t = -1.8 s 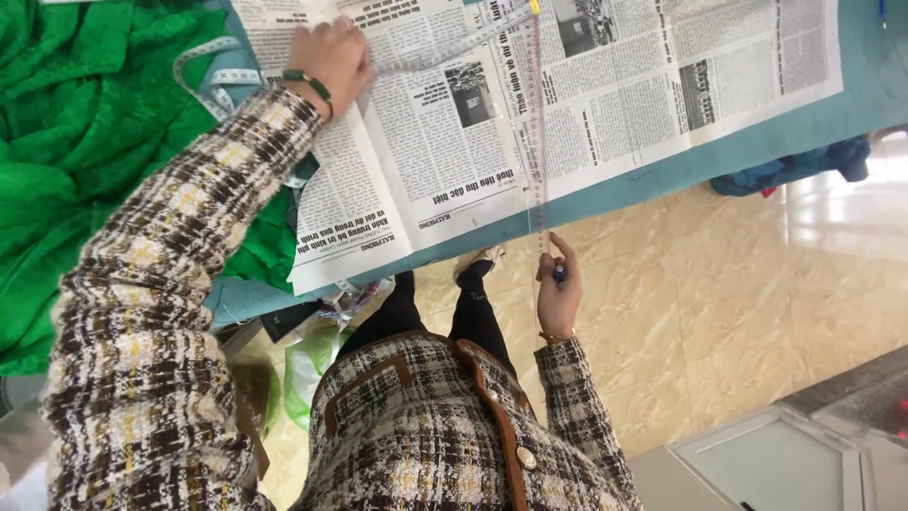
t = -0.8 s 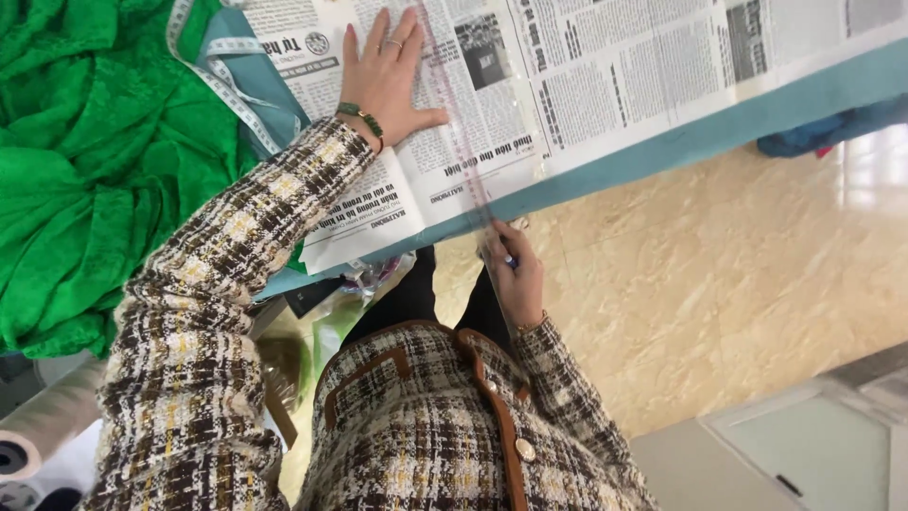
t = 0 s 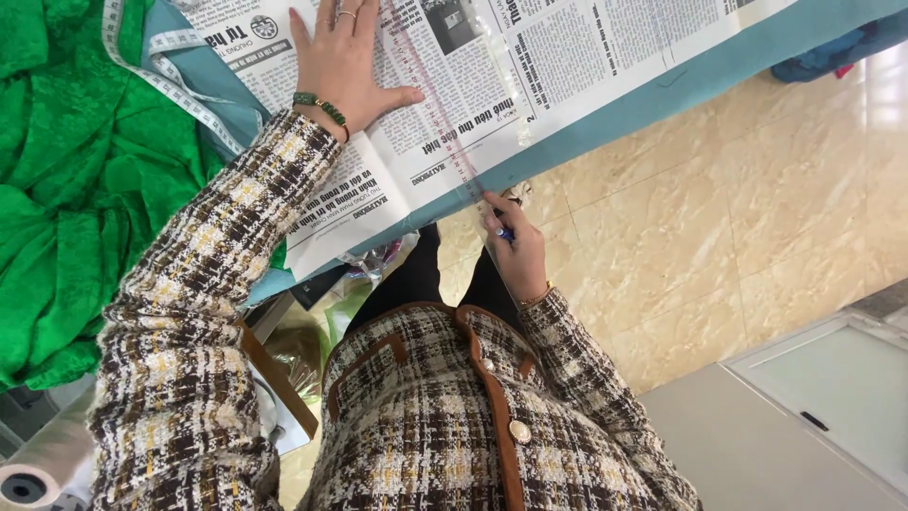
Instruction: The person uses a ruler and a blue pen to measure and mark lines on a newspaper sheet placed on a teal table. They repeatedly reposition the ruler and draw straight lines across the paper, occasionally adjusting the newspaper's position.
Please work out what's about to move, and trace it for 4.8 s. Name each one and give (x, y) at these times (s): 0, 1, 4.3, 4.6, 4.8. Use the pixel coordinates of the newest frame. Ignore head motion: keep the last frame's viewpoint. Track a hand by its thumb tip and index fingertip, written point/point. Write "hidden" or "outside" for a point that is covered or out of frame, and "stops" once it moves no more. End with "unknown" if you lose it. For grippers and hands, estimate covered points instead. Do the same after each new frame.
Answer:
clear plastic ruler: (470, 179) (463, 176) (891, 8) (891, 9) outside
blue pen with white end: (505, 231) hidden outside outside outside

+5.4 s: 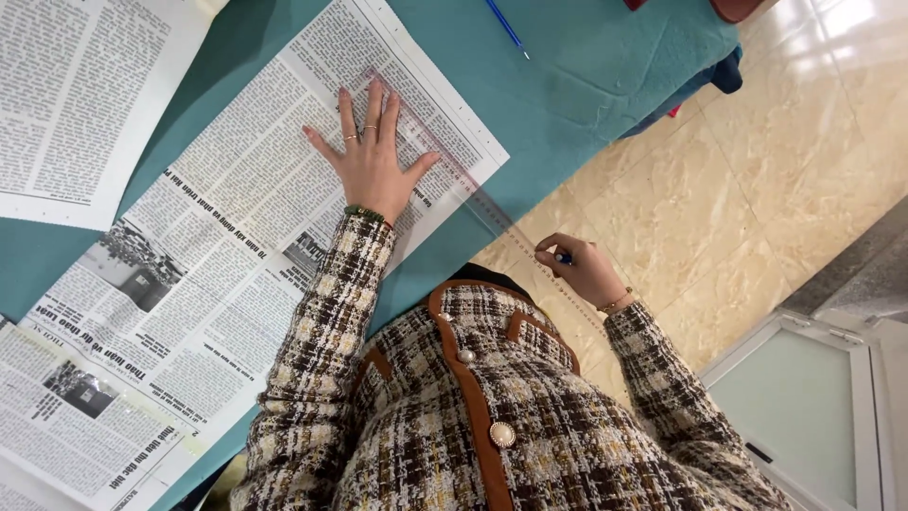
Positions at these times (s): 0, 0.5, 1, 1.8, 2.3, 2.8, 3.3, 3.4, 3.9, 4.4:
clear plastic ruler: (499, 221) (501, 222) (486, 215) (481, 209) (546, 273) (563, 282) (568, 272) (567, 272) stops
blue pen with white end: (563, 257) (581, 201) (372, 28) (366, 34) (543, 116) (566, 178) (559, 176) (557, 174) (508, 111) (504, 98)
left hand: (444, 153)/(393, 88) (444, 152)/(392, 86) (444, 158)/(389, 93) (442, 159)/(387, 92) (511, 210)/(464, 143) (505, 234)/(494, 172) (506, 246)/(512, 182) stops
right hand: (537, 256)/(538, 257) (557, 193)/(545, 188) (367, 8)/(373, 30) (347, 25)/(367, 32) (545, 91)/(542, 109) (556, 169)/(561, 168) (547, 167)/(545, 167) (542, 168)/(544, 164) (491, 112)/(491, 111) (485, 104)/(487, 102)

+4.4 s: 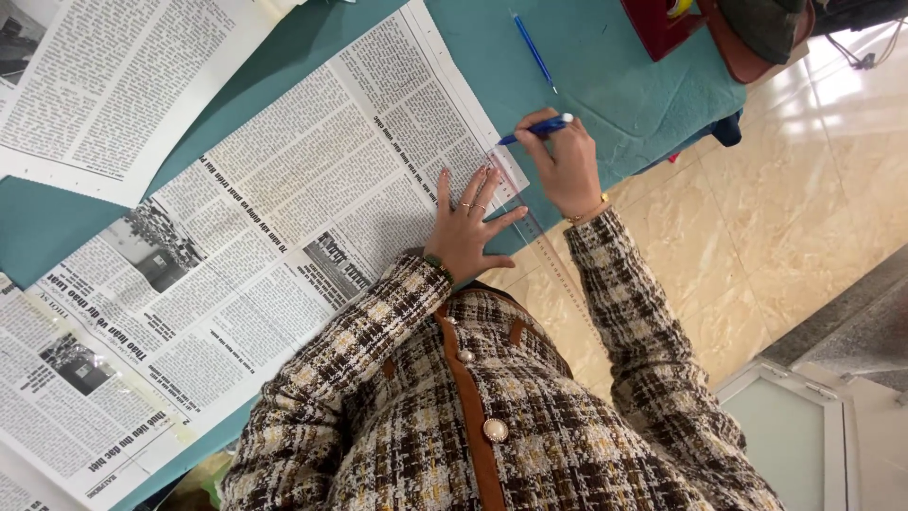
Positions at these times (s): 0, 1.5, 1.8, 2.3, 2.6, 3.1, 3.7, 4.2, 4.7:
clear plastic ruler: (570, 295) (533, 193) (534, 192) (532, 192) (532, 191) (527, 186) (514, 173) (533, 190) (538, 183)
blue pen with white end: (536, 129) (550, 148) (545, 147) (538, 143) (536, 141) (515, 107) (402, 16) (567, 145) (563, 147)
left hand: (518, 265)/(527, 205) (468, 140)/(395, 76) (469, 139)/(394, 77) (468, 142)/(397, 79) (468, 141)/(397, 79) (472, 139)/(395, 70) (464, 139)/(394, 74) (456, 139)/(397, 76) (476, 130)/(403, 64)
right hand: (519, 132)/(520, 131) (543, 143)/(537, 142) (537, 142)/(532, 141) (530, 140)/(524, 140) (527, 136)/(523, 136) (502, 101)/(504, 110) (389, 19)/(392, 25) (550, 144)/(547, 145) (557, 140)/(550, 141)

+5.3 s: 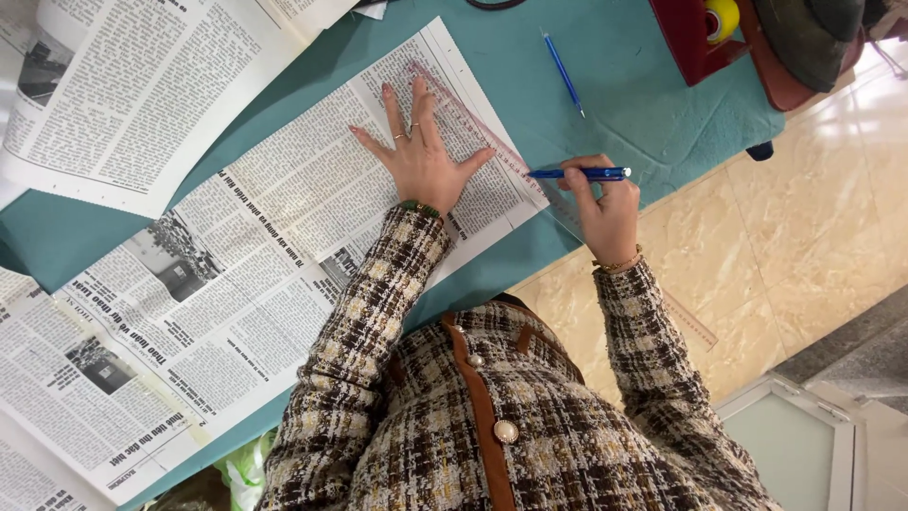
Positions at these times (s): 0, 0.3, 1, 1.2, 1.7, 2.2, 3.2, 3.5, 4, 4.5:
clear plastic ruler: (559, 204) (559, 205) (558, 205) (558, 204) (560, 204) (559, 205) (559, 206) (558, 204) (556, 202) (539, 197)
blue pen with white end: (577, 173) (576, 176) (579, 174) (580, 174) (578, 174) (578, 173) (577, 165) (572, 155) (567, 152) (464, 48)
right hand: (572, 167)/(566, 168) (570, 169)/(564, 169) (573, 169)/(566, 170) (573, 168)/(566, 169) (572, 169)/(565, 170) (571, 167)/(565, 167) (571, 160)/(564, 159) (565, 151)/(558, 151) (560, 146)/(553, 150) (456, 47)/(452, 47)

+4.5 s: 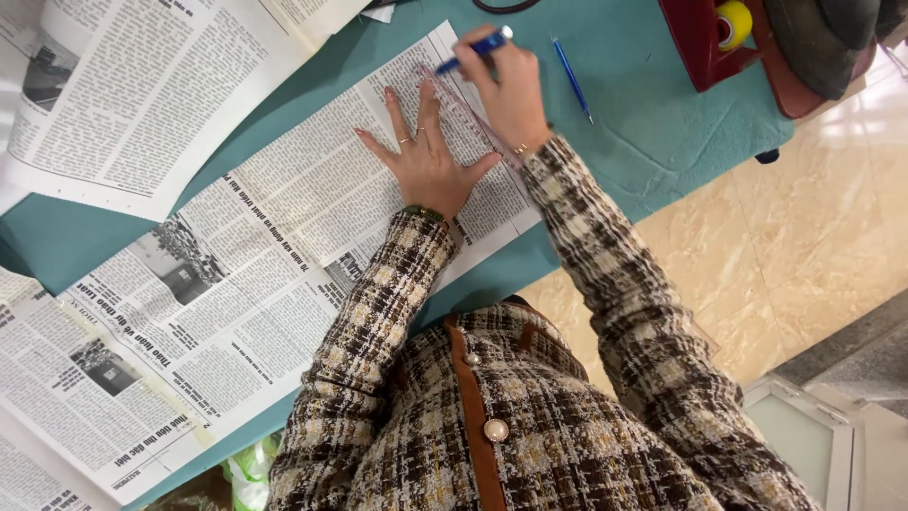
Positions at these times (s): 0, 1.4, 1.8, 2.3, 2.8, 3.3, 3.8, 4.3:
clear plastic ruler: (546, 203) (566, 214) (567, 213) (566, 211) (548, 199) (544, 197) (545, 200) (564, 214)
blue pen with white end: (472, 53) (558, 126) (565, 128) (558, 125) (490, 78) (471, 61) (471, 64) (559, 146)
right hand: (465, 51)/(461, 51) (550, 119)/(545, 121) (555, 122)/(550, 124) (549, 120)/(542, 121) (482, 77)/(476, 68) (461, 60)/(455, 57) (461, 62)/(457, 61) (548, 143)/(544, 145)

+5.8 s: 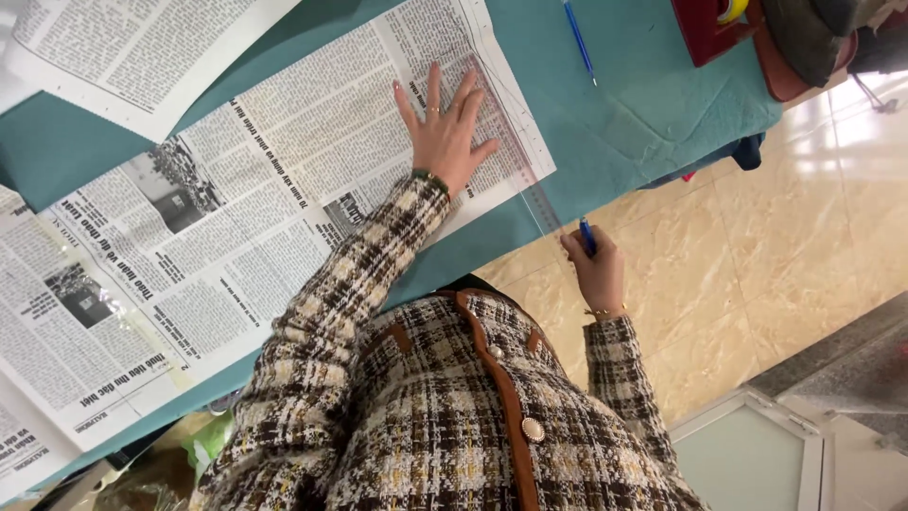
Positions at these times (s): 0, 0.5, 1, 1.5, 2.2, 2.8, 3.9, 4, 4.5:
clear plastic ruler: (549, 217) (549, 219) (555, 219) (553, 216) (543, 207) (543, 203) (535, 199) (534, 197) (540, 202)
blue pen with white end: (587, 237) (589, 230) (592, 225) (590, 223) (583, 217) (583, 213) (613, 129) (602, 104) (608, 154)
left hand: (505, 144)/(479, 85) (500, 133)/(479, 82) (499, 132)/(480, 77) (499, 132)/(480, 73) (499, 127)/(468, 64) (500, 127)/(467, 63) (499, 127)/(467, 64) (500, 125)/(468, 64) (509, 133)/(462, 64)
right hand: (565, 236)/(571, 247) (564, 230)/(571, 237) (565, 227)/(574, 230) (564, 225)/(572, 229) (558, 218)/(571, 227) (558, 216)/(570, 225) (628, 112)/(587, 116) (617, 87)/(577, 85) (600, 152)/(586, 146)

